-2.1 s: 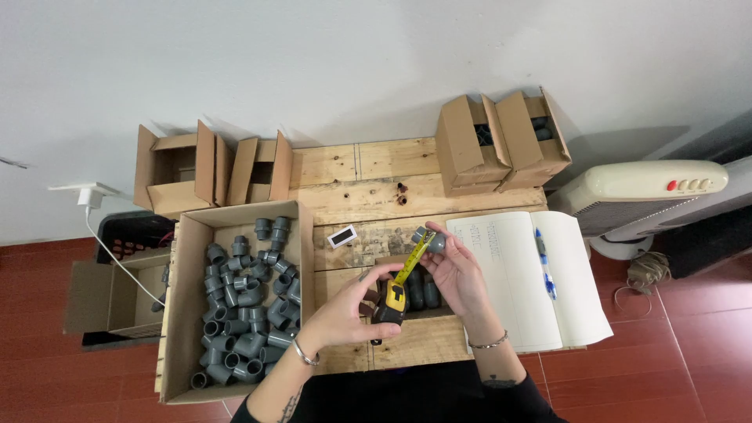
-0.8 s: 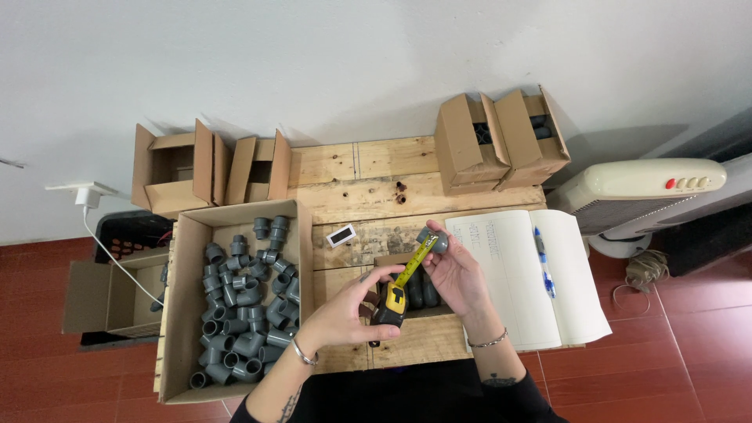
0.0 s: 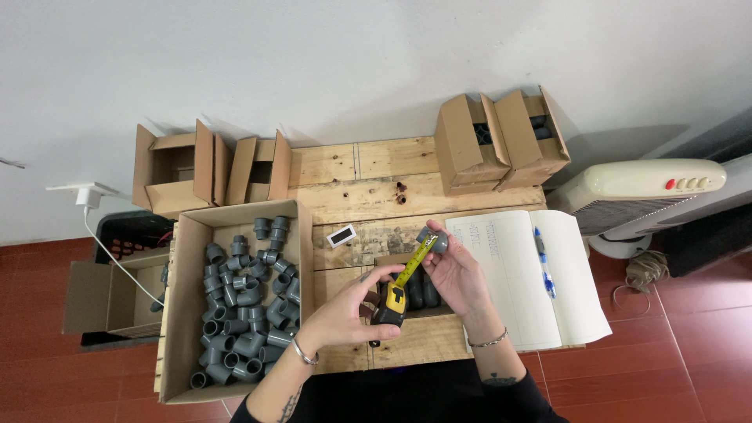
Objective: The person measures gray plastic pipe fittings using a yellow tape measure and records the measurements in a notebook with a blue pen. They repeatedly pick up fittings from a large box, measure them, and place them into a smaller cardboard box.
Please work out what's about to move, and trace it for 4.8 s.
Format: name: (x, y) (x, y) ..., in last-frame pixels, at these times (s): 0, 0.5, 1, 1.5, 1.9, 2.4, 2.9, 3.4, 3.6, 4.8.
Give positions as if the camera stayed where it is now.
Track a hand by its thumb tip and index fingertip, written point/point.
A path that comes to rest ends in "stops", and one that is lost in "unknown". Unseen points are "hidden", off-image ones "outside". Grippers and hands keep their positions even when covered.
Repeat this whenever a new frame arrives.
yellow and black tape measure: (391, 304) (391, 304) (391, 304) (391, 304) (392, 305) (392, 305) (358, 274) (357, 293) (359, 289) hidden
gray plastic elbow fitting: (432, 240) (424, 231) (424, 232) (424, 233) (424, 233) (424, 233) (442, 244) (431, 279) (437, 271) (427, 277)
left hand: (401, 332)/(408, 271) (400, 332)/(405, 270) (402, 331)/(406, 270) (403, 333)/(407, 271) (403, 332)/(408, 272) (402, 332)/(407, 272) (375, 287)/(362, 250) (361, 310)/(349, 281) (365, 295)/(359, 260) (372, 282)/(391, 264)
right hand: (447, 239)/(429, 224) (436, 249)/(433, 229) (437, 248)/(433, 230) (437, 249)/(433, 230) (438, 249)/(434, 230) (438, 248)/(434, 231) (457, 252)/(446, 233) (429, 292)/(428, 269) (432, 280)/(444, 269) (537, 252)/(540, 232)

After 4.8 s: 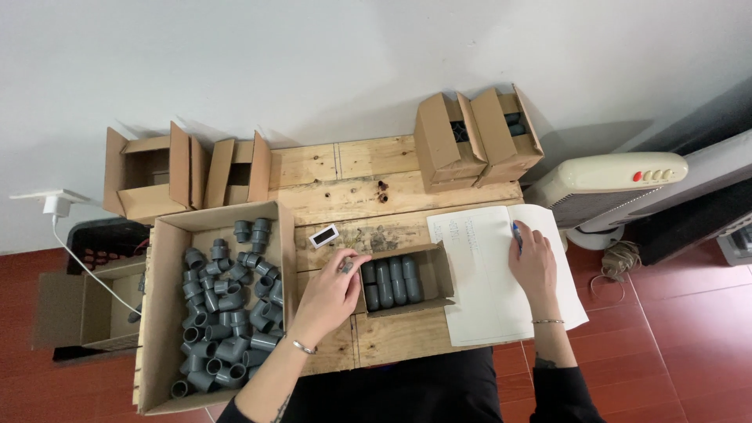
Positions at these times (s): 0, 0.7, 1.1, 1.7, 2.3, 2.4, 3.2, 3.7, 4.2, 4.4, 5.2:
yellow and black tape measure: hidden hidden hidden hidden hidden hidden (332, 299) (332, 299) (332, 299) (332, 299) (355, 266)
gray plastic elbow fitting: hidden hidden hidden hidden hidden hidden hidden (233, 280) (376, 255) (402, 243) (415, 238)
blue pen: (518, 240) (531, 265) (517, 247) (506, 257) (524, 254) stops
left hand: (355, 277)/(373, 259) (354, 281)/(373, 261) (353, 283)/(372, 261) (352, 284)/(372, 260) (352, 286)/(372, 262) (353, 285)/(373, 261) (237, 268)/(247, 255) (240, 290)/(234, 290) (383, 266)/(366, 267) (356, 248)/(353, 237) (364, 296)/(364, 247)
right hand: (514, 242)/(517, 224) (524, 249)/(522, 238) (492, 252)/(491, 250) (484, 257)/(484, 256) (527, 243)/(516, 233) (533, 245)/(514, 236) (453, 259)/(446, 251) (470, 250)/(462, 241) (367, 278)/(369, 240) (391, 253)/(395, 229) (406, 244)/(417, 221)

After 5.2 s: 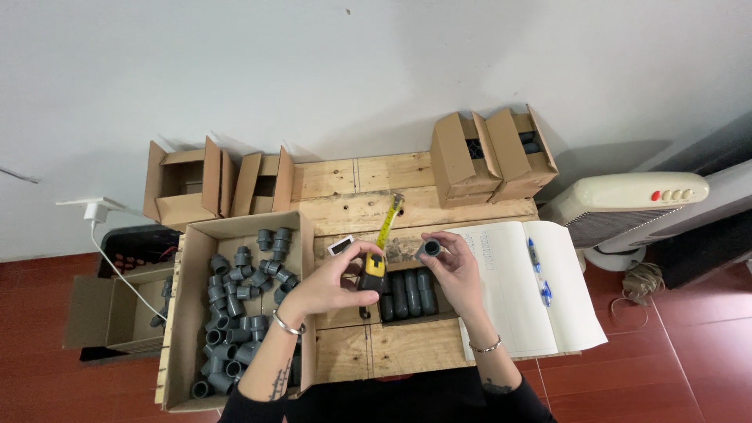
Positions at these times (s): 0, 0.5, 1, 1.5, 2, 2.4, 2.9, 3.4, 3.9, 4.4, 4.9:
yellow and black tape measure: (372, 274) (384, 302) stops
left hand: (381, 302)/(381, 256) (385, 330)/(395, 279) (386, 329)/(396, 280) stops

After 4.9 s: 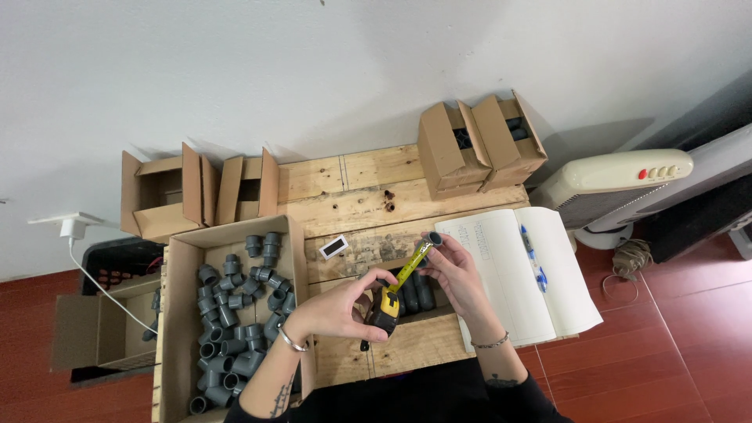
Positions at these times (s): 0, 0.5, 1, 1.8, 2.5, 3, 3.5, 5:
gray plastic elbow fitting: (431, 242) (435, 243) (436, 243) (436, 244) (434, 245) (418, 249) (417, 248) (429, 243)
left hand: (387, 339)/(396, 288) (387, 341)/(400, 287) (387, 340)/(400, 287) (388, 341)/(399, 288) (390, 337)/(399, 279) (393, 337)/(400, 279) (390, 337)/(399, 280) (400, 326)/(400, 260)

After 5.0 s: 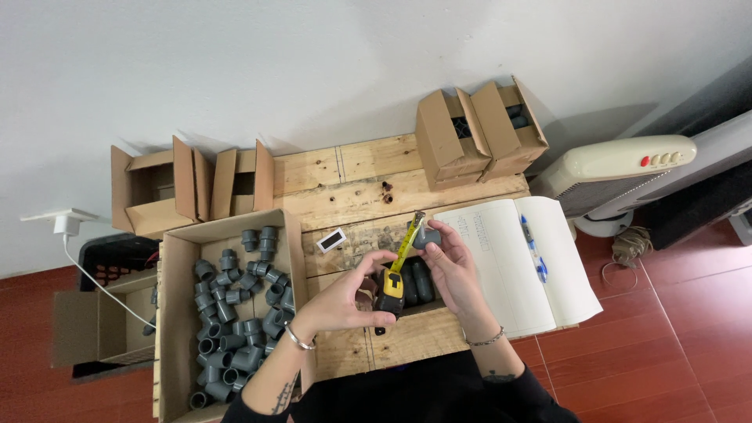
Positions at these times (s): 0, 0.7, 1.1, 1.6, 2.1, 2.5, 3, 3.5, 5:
left hand: (397, 321)/(397, 253) (403, 324)/(401, 251) (402, 324)/(401, 252) (402, 324)/(401, 252) (400, 328)/(399, 257) (399, 323)/(400, 250) (397, 338)/(404, 266) stops
right hand: (429, 244)/(430, 223) (426, 245)/(434, 229) (426, 245)/(434, 230) (426, 245)/(434, 229) (426, 245)/(434, 229) (439, 239)/(437, 226) (455, 233)/(434, 224) (454, 234)/(434, 225) (436, 242)/(432, 224)

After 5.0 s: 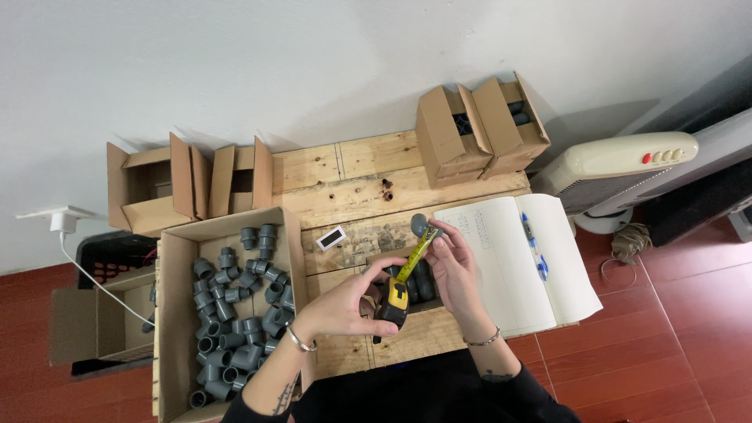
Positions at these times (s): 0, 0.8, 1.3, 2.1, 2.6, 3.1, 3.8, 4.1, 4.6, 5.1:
yellow and black tape measure: (394, 303) (394, 302) (394, 303) (365, 260) (353, 287) (356, 299) stops
gray plastic elbow fitting: (423, 228) (424, 228) (425, 228) (439, 230) (429, 262) (437, 276) (438, 285) stops
blue pen: (533, 246) (533, 246) (533, 246) (533, 246) (533, 246) (533, 246) (524, 226) (536, 242) (520, 244) (515, 247)
left hand: (397, 333)/(404, 260) (398, 334)/(404, 263) (397, 335)/(404, 262) (376, 283)/(364, 224) (350, 304)/(350, 282) (354, 270)/(355, 250) (362, 267)/(373, 257) (361, 270)/(373, 259) stops
right hand: (437, 240)/(433, 222) (437, 239)/(433, 221) (437, 240)/(433, 222) (460, 238)/(446, 224) (441, 253)/(426, 244) (436, 277)/(438, 271) (523, 237)/(525, 221) (529, 233)/(526, 219) (489, 243)/(489, 239) (491, 243)/(491, 247)

